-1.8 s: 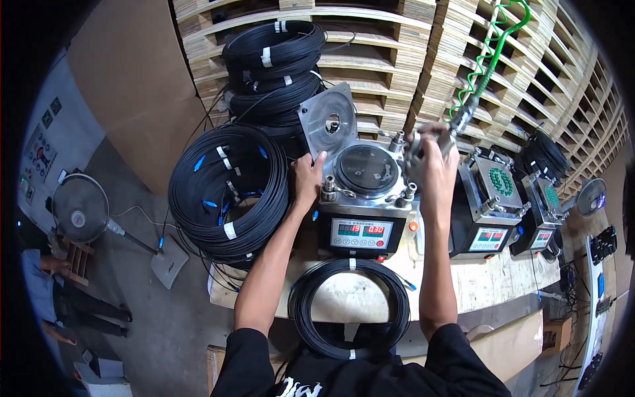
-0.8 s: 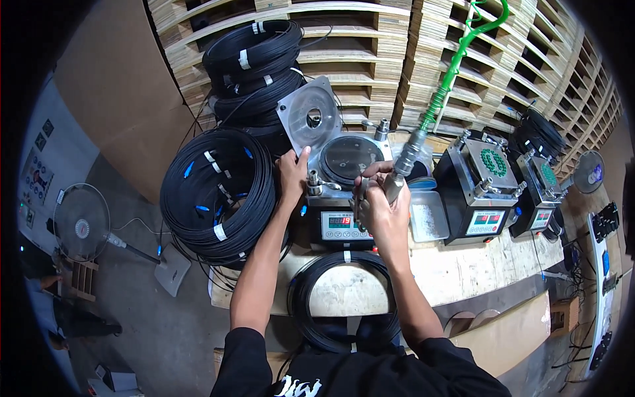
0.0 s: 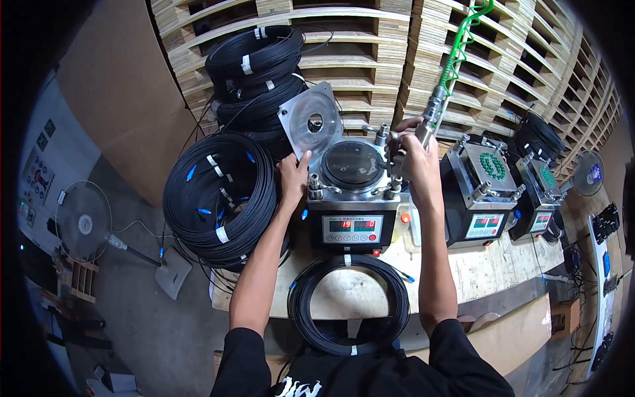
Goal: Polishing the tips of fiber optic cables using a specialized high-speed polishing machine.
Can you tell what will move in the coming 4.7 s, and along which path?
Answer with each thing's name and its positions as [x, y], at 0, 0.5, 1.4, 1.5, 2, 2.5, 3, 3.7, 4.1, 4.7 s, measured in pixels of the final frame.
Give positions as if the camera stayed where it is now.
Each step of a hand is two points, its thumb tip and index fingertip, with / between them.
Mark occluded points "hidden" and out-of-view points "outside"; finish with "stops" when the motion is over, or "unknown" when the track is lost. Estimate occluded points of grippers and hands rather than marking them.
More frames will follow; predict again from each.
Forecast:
metal spray gun with green hose: [414, 142] [447, 155] [485, 183] [484, 183] [415, 169] [396, 168] [448, 169] [448, 174] [482, 132] [485, 120]
square metal polishing fixture with blue connectors: [313, 121] [313, 120] [315, 121] [315, 121] [315, 121] [315, 121] [315, 121] [315, 121] [308, 120] [297, 122]
round translucent polishing film: [352, 163] [352, 163] [355, 160] [356, 161] [318, 123] [316, 123] [356, 163] stops
left hand: [311, 151]/[301, 165] [306, 150]/[290, 141] [364, 190]/[376, 182] [360, 179]/[373, 170] [329, 162]/[342, 129] [327, 162]/[334, 125] [336, 172]/[370, 160] [351, 176]/[359, 164] [295, 144]/[267, 128] [295, 150]/[295, 149]
right hand: [409, 135]/[403, 130] [436, 146]/[428, 137] [441, 169]/[434, 162] [437, 168]/[430, 161] [386, 160]/[383, 153] [394, 156]/[394, 146] [437, 153]/[436, 139] [432, 160]/[428, 146] [460, 117]/[458, 128] [474, 110]/[481, 111]

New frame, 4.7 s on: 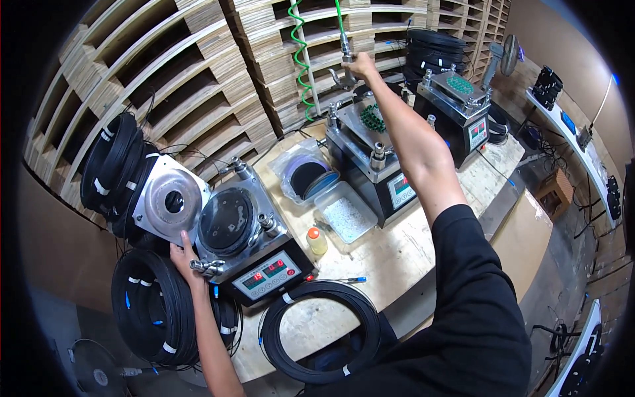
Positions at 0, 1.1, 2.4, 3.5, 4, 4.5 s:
metal spray gun with green hose: [347, 71] [274, 115] stops
square metal polishing fixture with blue connectors: [172, 200] [179, 189] [184, 188] [179, 192] [180, 197] [196, 188]
small bottle with orange cap: [316, 242] [305, 205] [221, 230] [316, 217] [312, 236] [312, 236]
left hand: [183, 229]/[185, 226] [191, 220]/[192, 227] [195, 220]/[197, 224] [192, 223]/[195, 228] [195, 224]/[197, 229] [199, 218]/[195, 213]
right hand: [338, 65]/[348, 61] [309, 216]/[313, 186] [249, 210]/[226, 203] [317, 228]/[317, 198] [220, 160]/[223, 151] [176, 159]/[193, 149]

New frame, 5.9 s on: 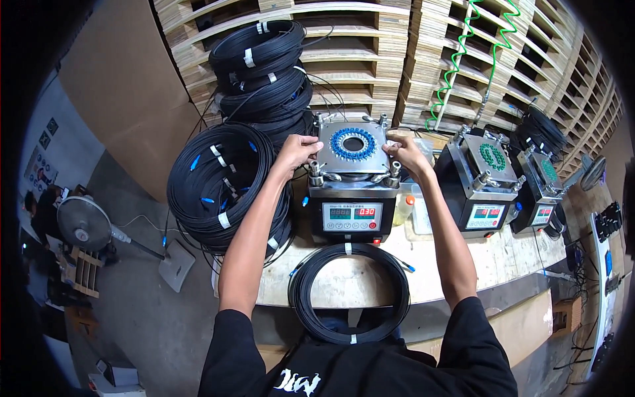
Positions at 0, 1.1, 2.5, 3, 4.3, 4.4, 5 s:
black fiber cable coil with blue connectors: [349, 293] [349, 294] [361, 289] [375, 283] [368, 284] stops
left hand: [323, 145]/[321, 144] [299, 259]/[298, 258] [380, 251]/[384, 250] [381, 275]/[380, 276] [370, 268]/[374, 267] stops
right hand: [381, 146]/[383, 137] [411, 261]/[408, 255] [386, 249]/[384, 243] [388, 272]/[387, 261] [426, 215]/[425, 213] [428, 216]/[428, 210] [414, 223]/[412, 216]

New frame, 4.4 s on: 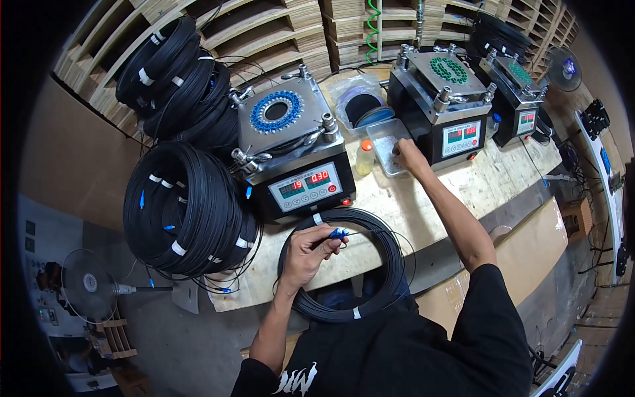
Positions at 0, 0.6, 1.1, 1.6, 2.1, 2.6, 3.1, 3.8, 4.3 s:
right hand: [398, 154]/[396, 148] [378, 173]/[372, 165] [364, 227]/[356, 219] [362, 229]/[354, 216] [361, 222]/[355, 215] [392, 154]/[390, 150] [391, 154]/[390, 150] [358, 221]/[353, 214] [353, 222]/[346, 212]

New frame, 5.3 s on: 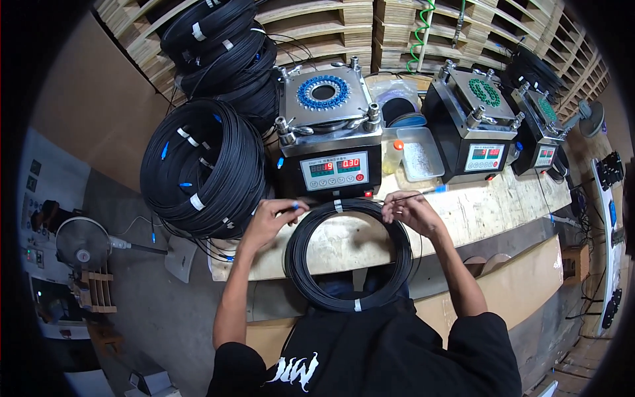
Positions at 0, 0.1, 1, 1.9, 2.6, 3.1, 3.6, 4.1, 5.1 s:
black fiber cable coil with blue connectors: [348, 255] [348, 255] [349, 256] [350, 255] [316, 253] [178, 150] [201, 145] [203, 145] [202, 135]
left hand: [299, 212]/[305, 206] [287, 228]/[298, 221] [284, 224]/[292, 215] [313, 232]/[299, 217] [267, 238]/[263, 231] [126, 127]/[129, 137] [155, 135]/[157, 139] [159, 142]/[159, 141] [156, 126]/[147, 107]
right hand: [398, 201]/[384, 202] [403, 203]/[389, 210] [397, 201]/[394, 198] [377, 221]/[387, 204] [332, 205]/[336, 174] [166, 80]/[201, 78] [191, 96]/[211, 88] [202, 107]/[211, 93] [216, 96]/[215, 74]

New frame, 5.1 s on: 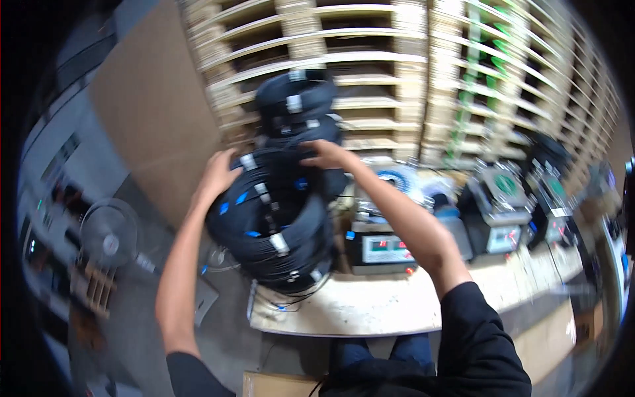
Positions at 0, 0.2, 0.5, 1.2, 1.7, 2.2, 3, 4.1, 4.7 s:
black fiber cable coil with blue connectors: [270, 198] [266, 211] [266, 211] hidden hidden hidden hidden hidden hidden
black fiber cable coil with blue connectors: hidden hidden [561, 218] [561, 218] [561, 218] [558, 214] [561, 203] [603, 191] [598, 186]
left hand: [231, 177]/[226, 157] [291, 195]/[296, 178] [394, 301]/[402, 293] [413, 325]/[410, 324] [503, 294]/[497, 299] [545, 271]/[543, 274] [559, 254]/[556, 256] [594, 172]/[586, 166] [603, 169]/[601, 155]
right hand: [291, 169]/[289, 150] [333, 184]/[326, 165] [455, 255]/[451, 243] [547, 279]/[544, 278] [563, 233]/[550, 246] [561, 226]/[558, 235] [569, 202]/[568, 205] [615, 216]/[612, 217] [591, 234]/[583, 237]

